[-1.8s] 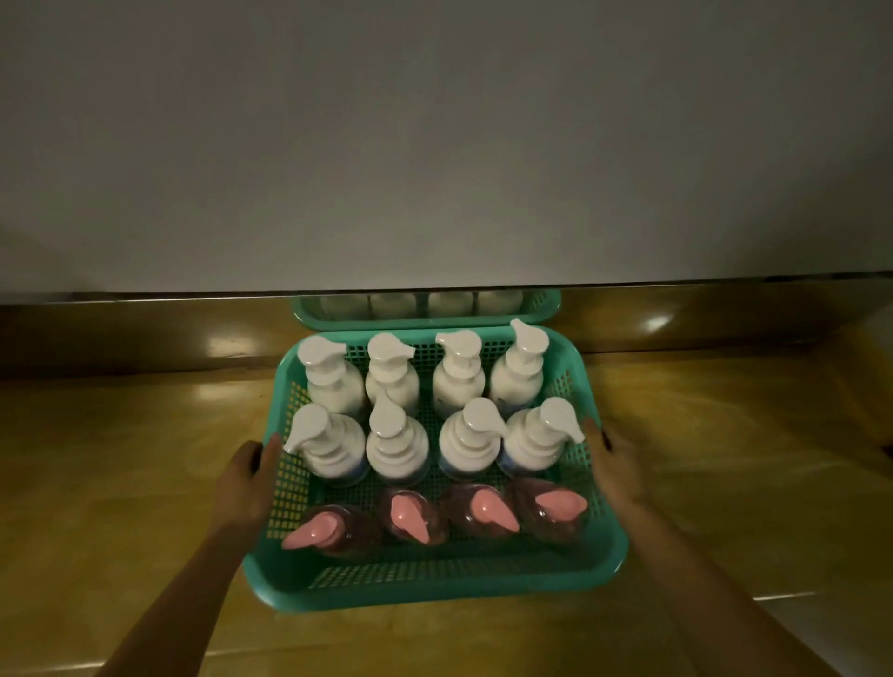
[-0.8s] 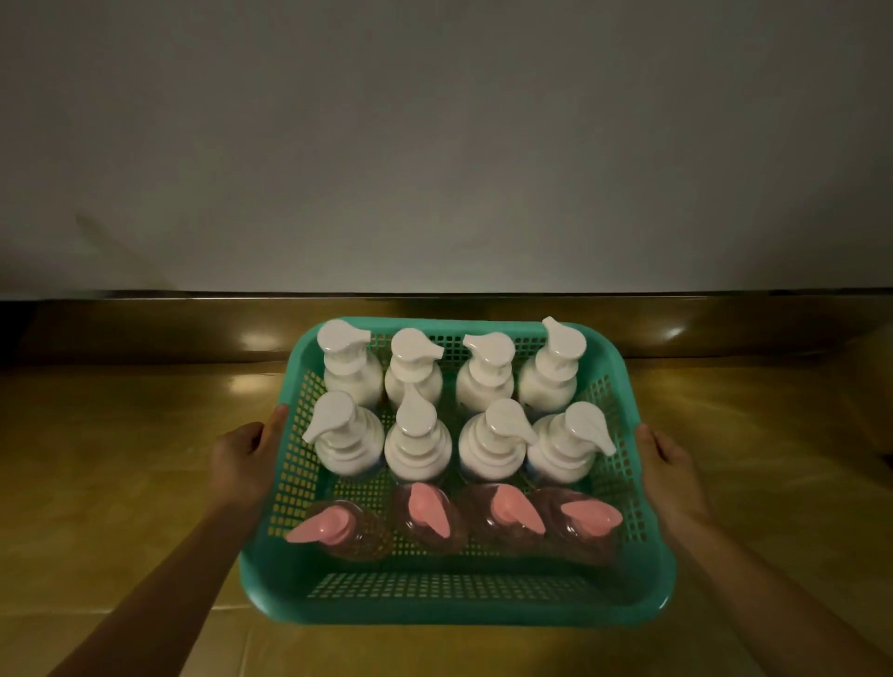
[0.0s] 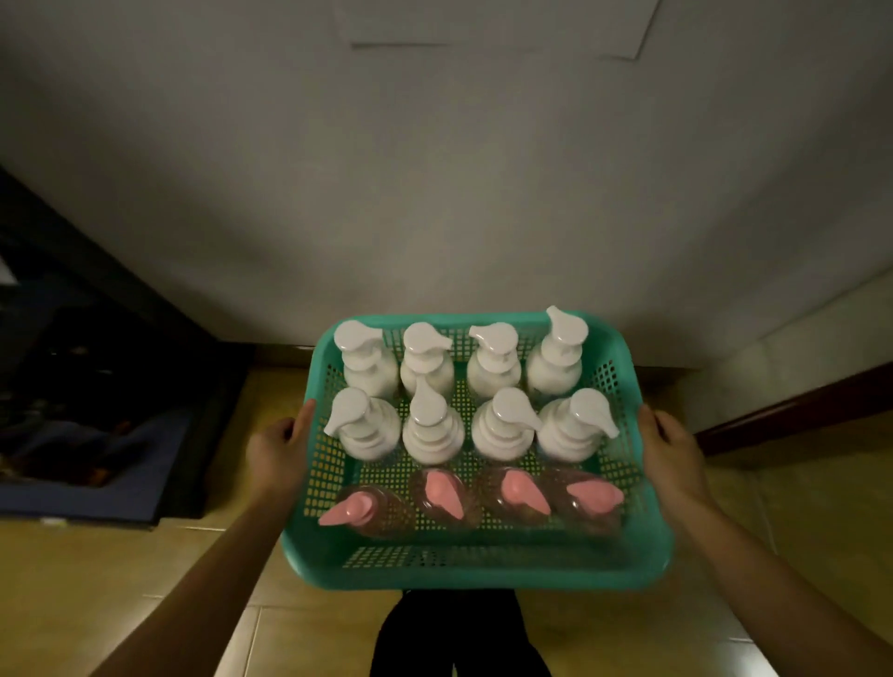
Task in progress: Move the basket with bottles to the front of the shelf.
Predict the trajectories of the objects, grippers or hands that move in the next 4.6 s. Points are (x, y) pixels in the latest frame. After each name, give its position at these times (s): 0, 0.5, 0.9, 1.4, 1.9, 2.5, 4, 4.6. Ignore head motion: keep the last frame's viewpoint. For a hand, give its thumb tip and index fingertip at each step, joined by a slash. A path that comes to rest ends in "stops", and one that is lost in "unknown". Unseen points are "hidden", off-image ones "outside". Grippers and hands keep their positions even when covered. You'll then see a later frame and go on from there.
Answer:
teal plastic basket: (474, 454) (421, 485) (380, 523) outside outside hidden hidden outside
tall white pump bottle: (368, 362) (280, 391) (191, 510) outside hidden hidden hidden outside
tall white pump bottle: (427, 359) (351, 376) (263, 457) outside hidden hidden hidden outside
tall white pump bottle: (494, 360) (430, 367) (337, 408) outside hidden hidden hidden outside
tall white pump bottle: (555, 357) (501, 348) (396, 359) outside hidden hidden hidden outside
white pump bottle with blue label: (366, 424) (290, 470) (244, 583) outside hidden hidden hidden outside
white pump bottle with blue label: (433, 426) (369, 457) (322, 521) outside hidden hidden hidden outside
white pump bottle with blue label: (504, 426) (454, 442) (395, 463) outside outside hidden hidden outside
white pump bottle with blue label: (575, 426) (534, 432) (460, 419) outside outside hidden hidden outside
clear pink pump bottle: (370, 511) (308, 578) (318, 675) outside outside hidden hidden outside
clear pink pump bottle: (444, 497) (390, 549) (385, 593) outside outside hidden hidden outside
left hand: (312, 402)/(316, 444) (203, 454)/(223, 506) (133, 644)/(193, 657) outside unknown
right hand: (642, 409)/(625, 424) (609, 383)/(596, 409) (506, 343)/(505, 369) (246, 607)/(289, 622) outside unknown

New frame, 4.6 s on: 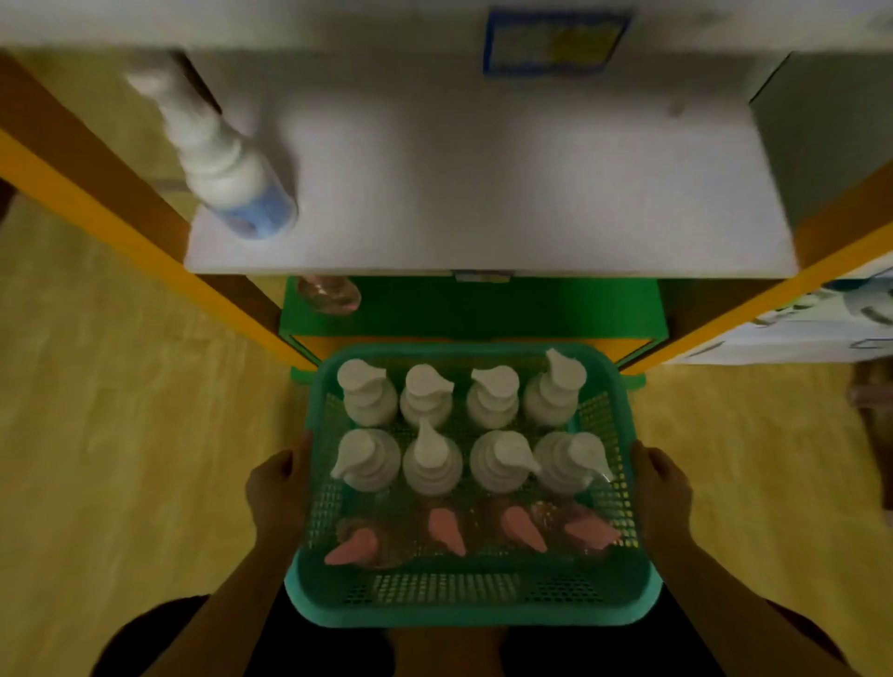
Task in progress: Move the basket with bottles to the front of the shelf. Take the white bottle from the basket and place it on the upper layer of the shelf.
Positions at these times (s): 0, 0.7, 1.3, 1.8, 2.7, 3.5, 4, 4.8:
teal plastic basket: (472, 486) (453, 464) (438, 493) stops
tall white pump bottle: (368, 394) (395, 415) (394, 423) (397, 419) (355, 433) (20, 351) outside outside
tall white pump bottle: (426, 396) (431, 418) (428, 422) (426, 420) (426, 417) outside outside outside
tall white pump bottle: (493, 398) (471, 420) stops
tall white pump bottle: (554, 391) (508, 417) stops
white pump bottle with blue label: (366, 459) (398, 454) stops
white pump bottle with blue label: (502, 461) (475, 457) stops
white pump bottle with blue label: (569, 462) (511, 458) (516, 463) stops
clear pink pump bottle: (368, 543) (398, 501) stops
clear pink pump bottle: (444, 529) (440, 494) stops
left hand: (307, 433)/(294, 484) (359, 437)/(366, 461) (363, 429)/(353, 416) (398, 416)/(389, 394) (362, 392)/(344, 360) outside unknown
right hand: (639, 444)/(623, 459) (553, 445)/(548, 461) (528, 416)/(531, 404) (428, 417)/(423, 397) (410, 389)/(427, 345) unknown

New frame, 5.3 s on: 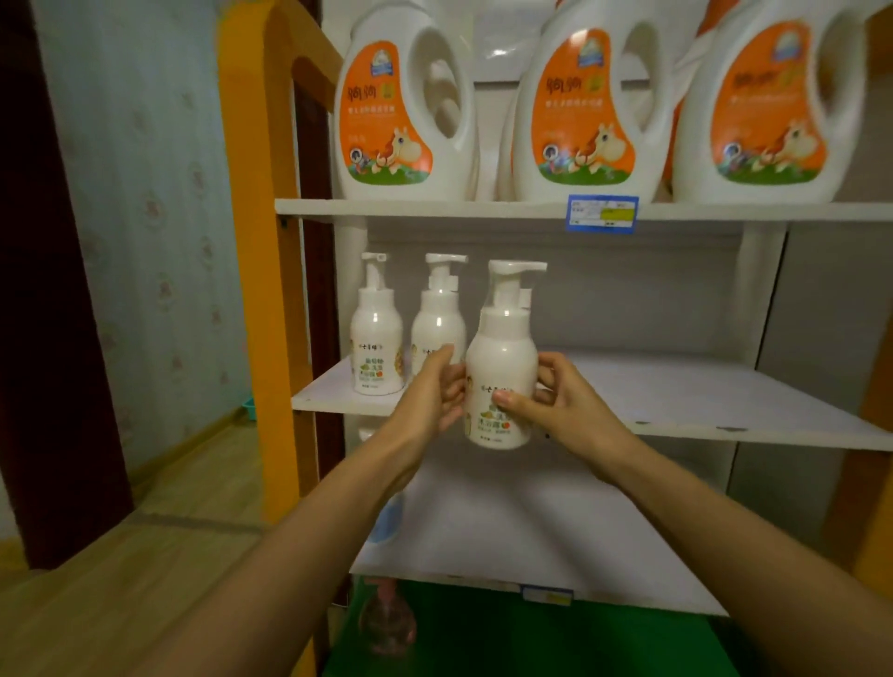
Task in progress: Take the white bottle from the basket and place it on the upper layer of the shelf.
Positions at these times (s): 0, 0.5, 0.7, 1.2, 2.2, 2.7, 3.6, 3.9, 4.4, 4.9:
tall white pump bottle: (500, 366) (511, 343) (509, 339) (505, 295) stops
tall white pump bottle: outside outside outside outside outside outside (564, 491) (550, 404) (542, 380) (626, 409)
tall white pump bottle: outside outside outside outside outside outside (655, 424) (632, 339) (600, 346) (603, 344)
left hand: (455, 349)/(478, 360) (480, 354)/(511, 349) (488, 351)/(513, 356) (546, 555)/(556, 525) outside outside (601, 372)/(558, 341) (583, 304)/(552, 285) (570, 292)/(545, 271) (669, 306)/(621, 277)
right hand: (492, 395)/(514, 355) (508, 358)/(522, 328) (506, 361)/(517, 331) (594, 555)/(579, 530) outside outside (657, 317)/(666, 304) (630, 259)/(644, 244) (596, 274)/(611, 256) (632, 429)/(636, 380)

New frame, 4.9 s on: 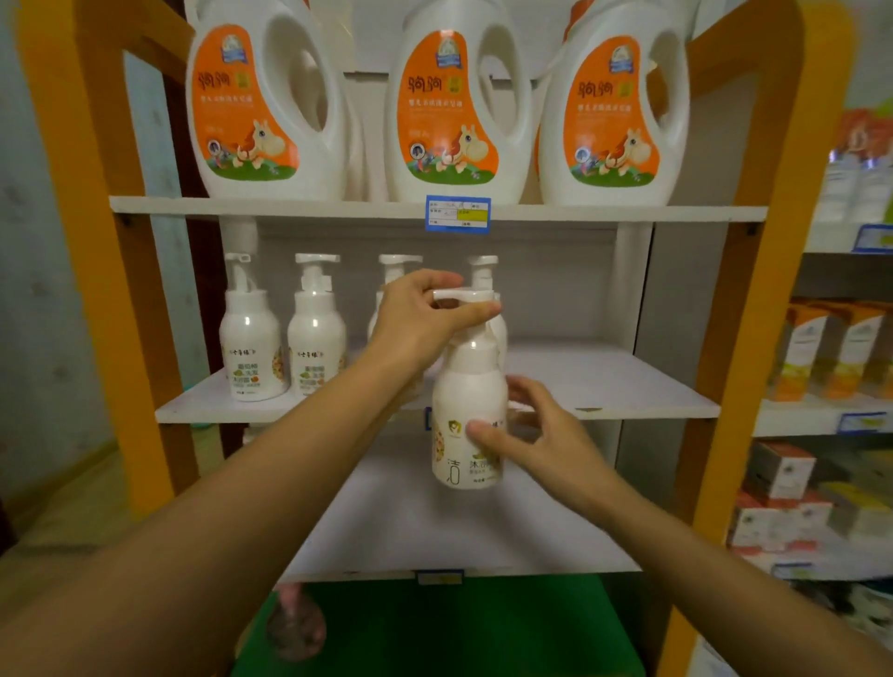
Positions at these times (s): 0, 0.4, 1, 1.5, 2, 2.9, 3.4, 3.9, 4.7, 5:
tall white pump bottle: (469, 402) (565, 355) (554, 336) (548, 351) stops
white pump bottle with blue label: outside outside outside outside outside outside outside outside (220, 594) (235, 586)
white pump bottle with blue label: outside outside outside outside outside outside outside (368, 588) (347, 489) (337, 485)
left hand: (502, 304)/(469, 276) (532, 281)/(545, 317) (535, 317)/(558, 341) (475, 435)/(481, 428) outside outside outside/(304, 664) (259, 602)/(244, 576) (219, 532)/(207, 512) (226, 529)/(216, 502)
right hand: (468, 421)/(490, 373) (543, 380)/(579, 336) (534, 353)/(560, 323) (503, 466)/(509, 428) outside outside outside/(385, 667) (334, 539)/(357, 534) (310, 454)/(332, 447) (309, 477)/(336, 455)

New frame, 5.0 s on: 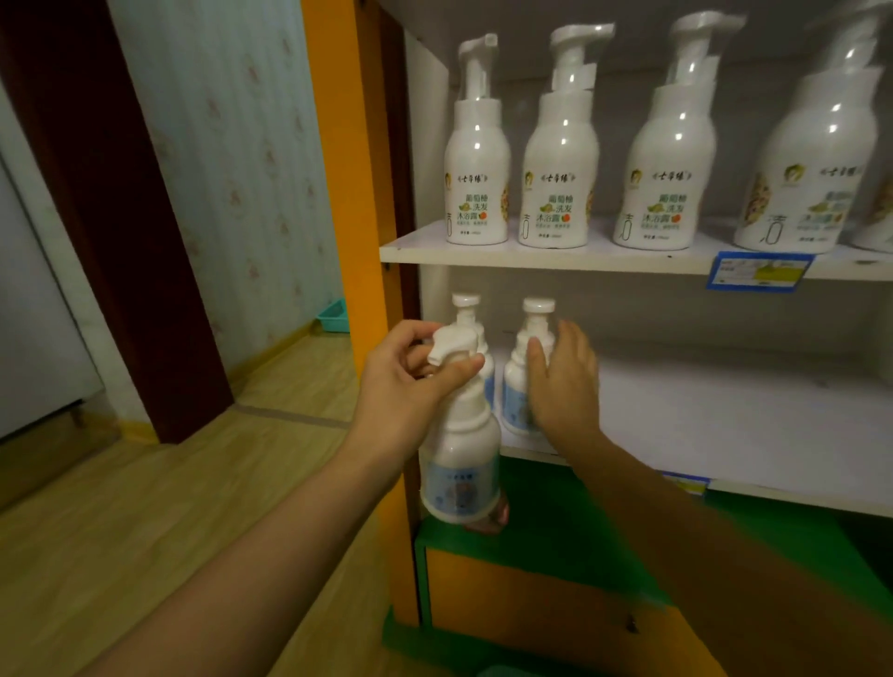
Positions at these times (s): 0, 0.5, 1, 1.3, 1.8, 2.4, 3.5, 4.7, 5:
white pump bottle with blue label: (459, 437) (621, 459) (636, 384) (630, 384) (648, 373) stops
white pump bottle with blue label: outside outside outside outside outside outside (677, 661) (665, 473) (732, 488)
white pump bottle with blue label: outside outside outside outside outside outside (797, 660) (725, 402) (789, 387)
left hand: (482, 359)/(463, 333) (633, 374)/(602, 338) (586, 395)/(619, 403) (596, 400)/(613, 403) (643, 532)/(654, 506) outside (698, 605)/(692, 587) (692, 396)/(681, 395) (775, 405)/(746, 393)
right hand: (533, 338)/(554, 323) (585, 502)/(614, 435) (612, 408)/(640, 367) (607, 416)/(632, 372) (700, 521)/(701, 491) outside (797, 594)/(805, 565) (729, 330)/(756, 312) (776, 519)/(762, 447)

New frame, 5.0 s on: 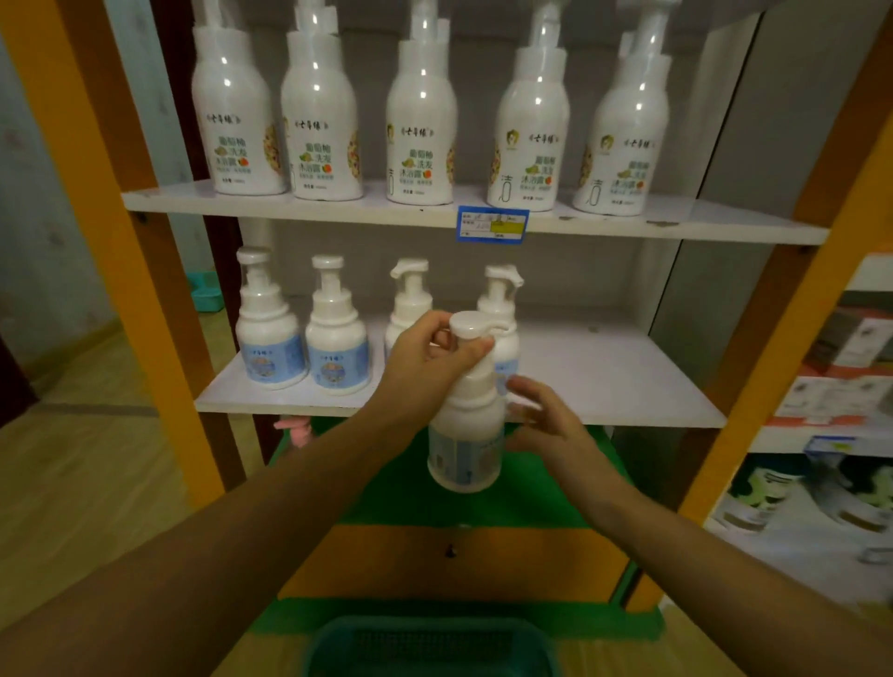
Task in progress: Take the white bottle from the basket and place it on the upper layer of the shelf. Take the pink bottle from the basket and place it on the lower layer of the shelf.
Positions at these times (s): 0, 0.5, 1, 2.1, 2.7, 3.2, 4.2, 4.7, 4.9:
white pump bottle with blue label: (466, 412) (569, 376) (566, 345) (573, 358) stops
clear pink pump bottle: outside outside outside outside outside outside (282, 504) (279, 507) (304, 506)
clear pink pump bottle: outside outside outside outside outside outside (364, 471) stops
left hand: (489, 337)/(478, 331) (591, 316)/(592, 309) (544, 352)/(557, 357) (357, 664)/(369, 626) outside outside/(335, 667) (286, 464)/(290, 449) (284, 472)/(290, 445) (311, 471)/(314, 443)
right hand: (497, 432)/(494, 376) (560, 414)/(584, 358) (551, 374)/(580, 338) outside/(419, 637) outside (397, 659)/(402, 633) (370, 444)/(369, 434) (375, 446)/(370, 439) (382, 480)/(370, 441)

